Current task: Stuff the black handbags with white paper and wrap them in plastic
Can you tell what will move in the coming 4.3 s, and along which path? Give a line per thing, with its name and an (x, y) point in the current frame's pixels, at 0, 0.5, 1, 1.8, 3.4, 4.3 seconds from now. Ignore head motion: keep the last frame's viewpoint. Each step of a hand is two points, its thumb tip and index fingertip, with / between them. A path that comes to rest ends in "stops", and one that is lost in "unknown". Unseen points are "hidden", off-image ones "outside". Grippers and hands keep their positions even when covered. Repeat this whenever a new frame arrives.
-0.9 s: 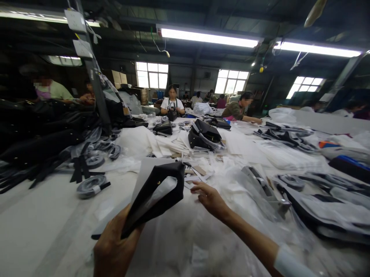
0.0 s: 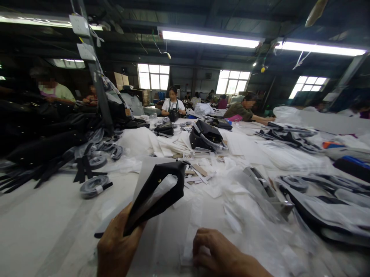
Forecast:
black handbag with white paper cover: (155, 194) (152, 192) (152, 194) (154, 198) (155, 195) (171, 194)
clear plastic wrapping strip: (193, 235) (199, 238) (193, 237) (195, 216) (190, 255) (196, 240)
left hand: (139, 215)/(135, 203) (135, 214)/(131, 204) (137, 215)/(132, 205) (138, 219)/(134, 208) (137, 217)/(134, 204) (148, 214)/(152, 200)
right hand: (195, 261)/(192, 256) (206, 258)/(199, 252) (191, 220)/(189, 207) (193, 180)/(194, 180) outside (201, 211)/(202, 208)

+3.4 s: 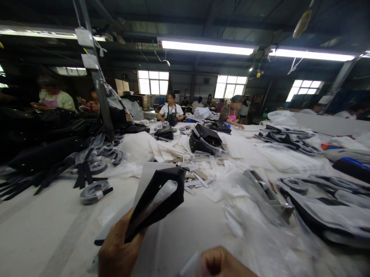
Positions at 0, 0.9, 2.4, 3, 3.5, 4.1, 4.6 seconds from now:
black handbag with white paper cover: (156, 199) (173, 198) (182, 221) (182, 223) (183, 221) (182, 220) (179, 222)
clear plastic wrapping strip: (192, 260) (198, 246) hidden (198, 189) (199, 194) (200, 191) (201, 221)
left hand: (139, 221)/(136, 208) (150, 218)/(153, 204) (184, 249)/(194, 235) (198, 247)/(192, 240) (190, 228)/(193, 230) (195, 231)/(195, 233) (188, 229)/(197, 221)
right hand: outside (203, 215)/(203, 212) unknown

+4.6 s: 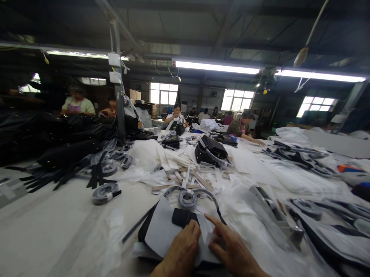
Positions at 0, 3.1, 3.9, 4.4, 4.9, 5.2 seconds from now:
clear plastic wrapping strip: (205, 233) (206, 241) (204, 232) (204, 236) (208, 242) (209, 241)
left hand: (191, 240)/(201, 234) (205, 269)/(204, 274) (194, 247)/(201, 236) unknown
right hand: (215, 246)/(203, 218) (215, 269)/(213, 276) (206, 243)/(204, 245) (200, 214)/(199, 218) (195, 206)/(200, 218) (206, 202)/(206, 215)

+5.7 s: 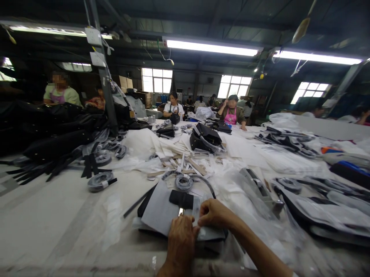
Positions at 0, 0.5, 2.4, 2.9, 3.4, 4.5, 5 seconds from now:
left hand: (196, 226)/(193, 224) (195, 227)/(194, 234) (198, 242)/(199, 232) unknown
right hand: (201, 225)/(200, 220) (199, 215)/(197, 218) (329, 208)/(328, 210) (269, 191)/(269, 198) (287, 212)/(290, 221) (201, 210)/(198, 195) (191, 206)/(187, 192)

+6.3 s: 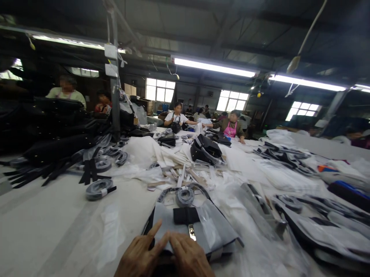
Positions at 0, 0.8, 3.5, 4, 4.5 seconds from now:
black handbag with white paper cover: (191, 229) (189, 230) hidden hidden (182, 217)
clear plastic wrapping strip: (209, 227) (208, 226) hidden hidden (197, 205)
clear plastic wrapping strip: hidden hidden (250, 207) (246, 197) (224, 216)
left hand: (153, 251)/(167, 235) (140, 261)/(163, 250) unknown
right hand: (170, 256)/(166, 235) (169, 260)/(164, 242) (254, 210)/(258, 215) (254, 184)/(252, 186) unknown

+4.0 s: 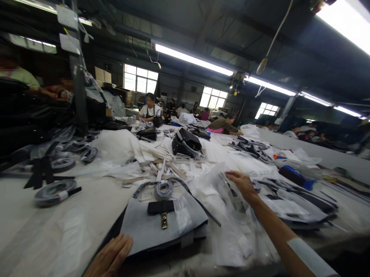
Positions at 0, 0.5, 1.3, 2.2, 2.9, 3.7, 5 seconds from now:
black handbag with white paper cover: hidden (159, 211) (139, 190) (160, 220) (155, 230) (161, 221) (170, 215)
clear plastic wrapping strip: hidden (175, 197) (148, 178) (180, 216) (180, 224) (182, 217) (189, 212)
clear plastic wrapping strip: (220, 185) (199, 204) (153, 247) outside (145, 201) (138, 200) (150, 229)

